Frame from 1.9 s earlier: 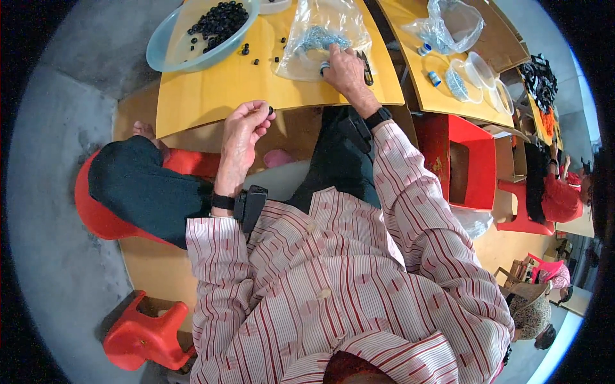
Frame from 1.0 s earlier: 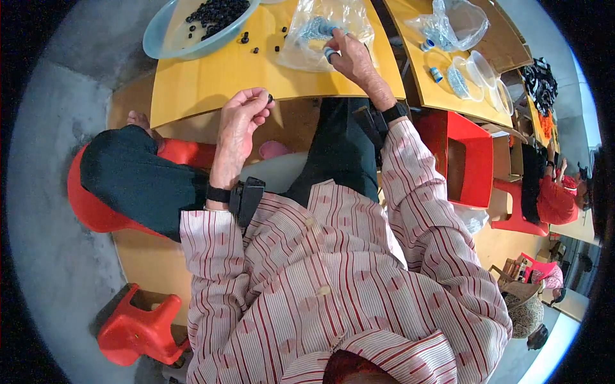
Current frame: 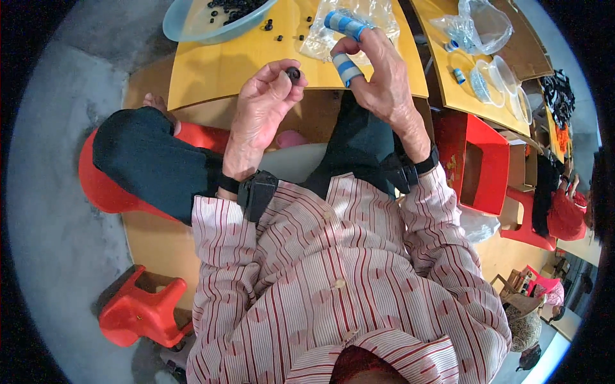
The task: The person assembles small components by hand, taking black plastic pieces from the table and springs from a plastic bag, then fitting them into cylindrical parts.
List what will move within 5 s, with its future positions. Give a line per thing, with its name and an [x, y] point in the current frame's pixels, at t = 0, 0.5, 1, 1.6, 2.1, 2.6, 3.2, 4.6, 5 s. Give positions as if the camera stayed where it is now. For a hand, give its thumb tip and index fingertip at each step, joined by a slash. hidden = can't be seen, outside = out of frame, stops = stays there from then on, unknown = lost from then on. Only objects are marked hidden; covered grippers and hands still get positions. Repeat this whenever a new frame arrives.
black cylindrical housing: [293, 74] [297, 77] [299, 79] [294, 75] [257, 64] [256, 62] [255, 63] [274, 61] [290, 65]
small black plastic plunger: [280, 37] [280, 37] [280, 37] [280, 37] [280, 37] [276, 42] [270, 50] [284, 68] [307, 58]
small metal spring: [327, 58] [310, 69] [301, 77] hidden hidden hidden hidden hidden [290, 62]
left hand: [282, 77]/[293, 64] [288, 82]/[294, 68] [292, 83]/[299, 68] [290, 78]/[294, 67] [254, 69]/[257, 63] [255, 66]/[257, 61] [255, 63]/[254, 59] [274, 64]/[274, 55] [291, 72]/[288, 58]
right hand: [347, 59]/[339, 31] [338, 70]/[323, 48] [322, 85]/[304, 60] [324, 69]/[305, 42] [294, 32]/[284, 21] [286, 40]/[277, 33] [278, 51]/[272, 29] [295, 73]/[286, 49] [318, 54]/[314, 31]

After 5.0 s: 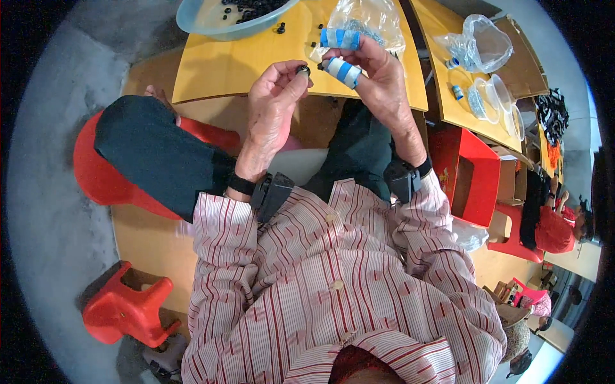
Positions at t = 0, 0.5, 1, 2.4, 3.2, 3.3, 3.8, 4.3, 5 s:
black cylindrical housing: [303, 71] [310, 74] [312, 75] [317, 78] [324, 91] [324, 91] [327, 95] [321, 90] [320, 89]
small black plastic plunger: [321, 66] [319, 68] [317, 71] [318, 74] [324, 81] [323, 81] hidden hidden hidden
left hand: [303, 77]/[301, 65] [311, 81]/[310, 68] [315, 83]/[312, 70] [314, 87]/[319, 79] [315, 87]/[326, 83] [315, 90]/[327, 85] [321, 93]/[328, 89] [324, 96]/[322, 88] [323, 96]/[320, 87]
right hand: [332, 63]/[330, 41] [329, 66]/[324, 44] [328, 68]/[324, 48] [329, 84]/[326, 65] [340, 75]/[329, 57] [335, 80]/[324, 64] stops

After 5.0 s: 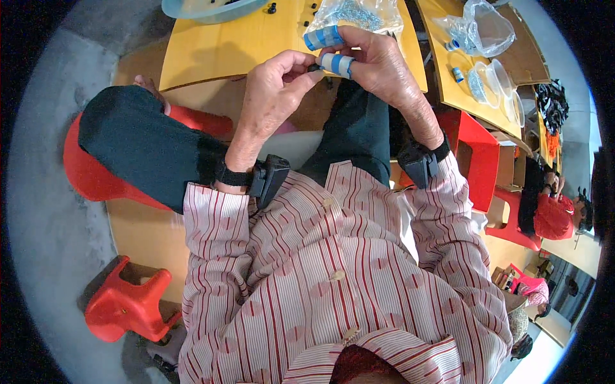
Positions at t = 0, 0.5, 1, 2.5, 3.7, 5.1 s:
black cylindrical housing: [313, 68] [315, 69] [312, 59] [322, 71] [331, 74] [333, 81]
small black plastic plunger: hidden hidden [312, 55] hidden [333, 66] hidden
left hand: [317, 76]/[314, 66] [316, 75]/[315, 67] [307, 65]/[313, 58] [315, 70]/[321, 68] [307, 59]/[315, 63] [325, 80]/[316, 48]
right hand: [327, 61]/[322, 44] [325, 60]/[318, 41] [331, 74]/[330, 43] [327, 83]/[323, 56] [329, 88]/[334, 62] [339, 95]/[337, 69]

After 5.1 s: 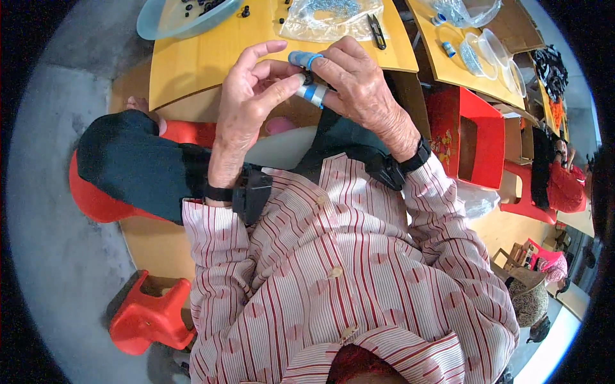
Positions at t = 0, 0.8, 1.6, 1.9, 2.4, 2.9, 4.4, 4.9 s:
left hand: [296, 78]/[283, 47] [305, 83]/[286, 58] [322, 122]/[325, 54] [317, 122]/[323, 61] [312, 115]/[322, 63] [314, 115]/[321, 66] [311, 89]/[304, 82] [313, 90]/[308, 87]
right hand: [317, 90]/[307, 65] [319, 93]/[301, 66] [306, 101]/[307, 73] [306, 104]/[306, 76] [305, 102]/[306, 76] [310, 102]/[304, 78] [327, 93]/[313, 66] [327, 98]/[316, 75]

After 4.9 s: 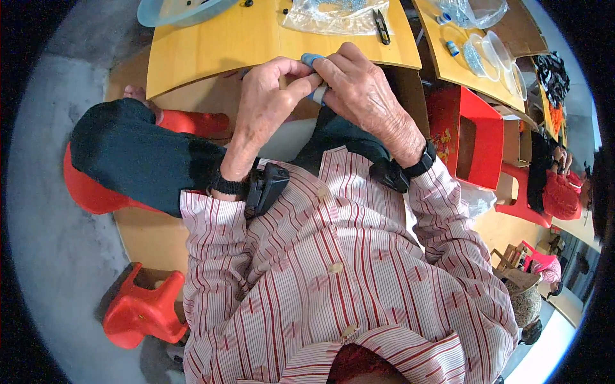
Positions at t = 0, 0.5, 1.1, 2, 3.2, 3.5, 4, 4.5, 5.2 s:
left hand: [315, 81]/[309, 78] [318, 90]/[301, 52] [321, 104]/[324, 57] [325, 100]/[320, 51] [316, 82]/[311, 72] [316, 83]/[313, 72] [310, 83]/[309, 72] [308, 79]/[308, 68] [302, 75]/[300, 62]
right hand: [329, 90]/[319, 65] [327, 84]/[322, 64] [327, 91]/[328, 72] [331, 86]/[328, 65] [350, 52]/[316, 76] [347, 55]/[318, 75] [339, 57]/[305, 83] [342, 62]/[304, 84] [335, 85]/[323, 76]

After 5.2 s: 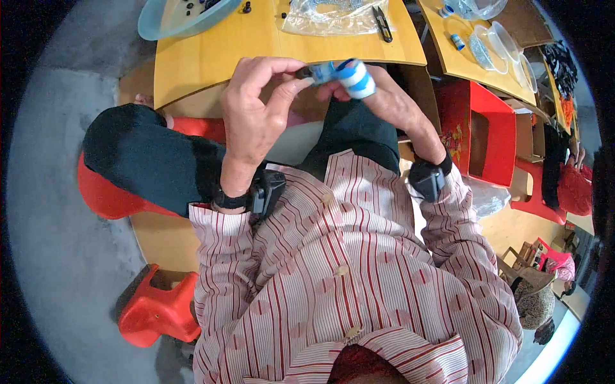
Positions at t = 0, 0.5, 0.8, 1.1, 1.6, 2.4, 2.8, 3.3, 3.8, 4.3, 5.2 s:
black cylindrical housing: [304, 73] hidden hidden hidden hidden hidden hidden hidden hidden [330, 93] [329, 90]
left hand: [299, 80]/[297, 68] [306, 103]/[323, 89] [308, 112]/[324, 97] [308, 115]/[325, 97] [309, 109]/[325, 94] [306, 106]/[320, 91] [303, 106]/[319, 91] [307, 107]/[324, 91] [310, 109]/[326, 89] [336, 137]/[326, 66] [341, 131]/[335, 71]
right hand: [334, 87]/[323, 79] [327, 123]/[304, 94] [327, 135]/[314, 95] [326, 134]/[311, 97] [314, 128]/[304, 92] [313, 121]/[307, 96] [311, 117]/[307, 96] [315, 122]/[311, 99] [314, 117]/[311, 101] [314, 112]/[314, 89] [315, 108]/[321, 87]

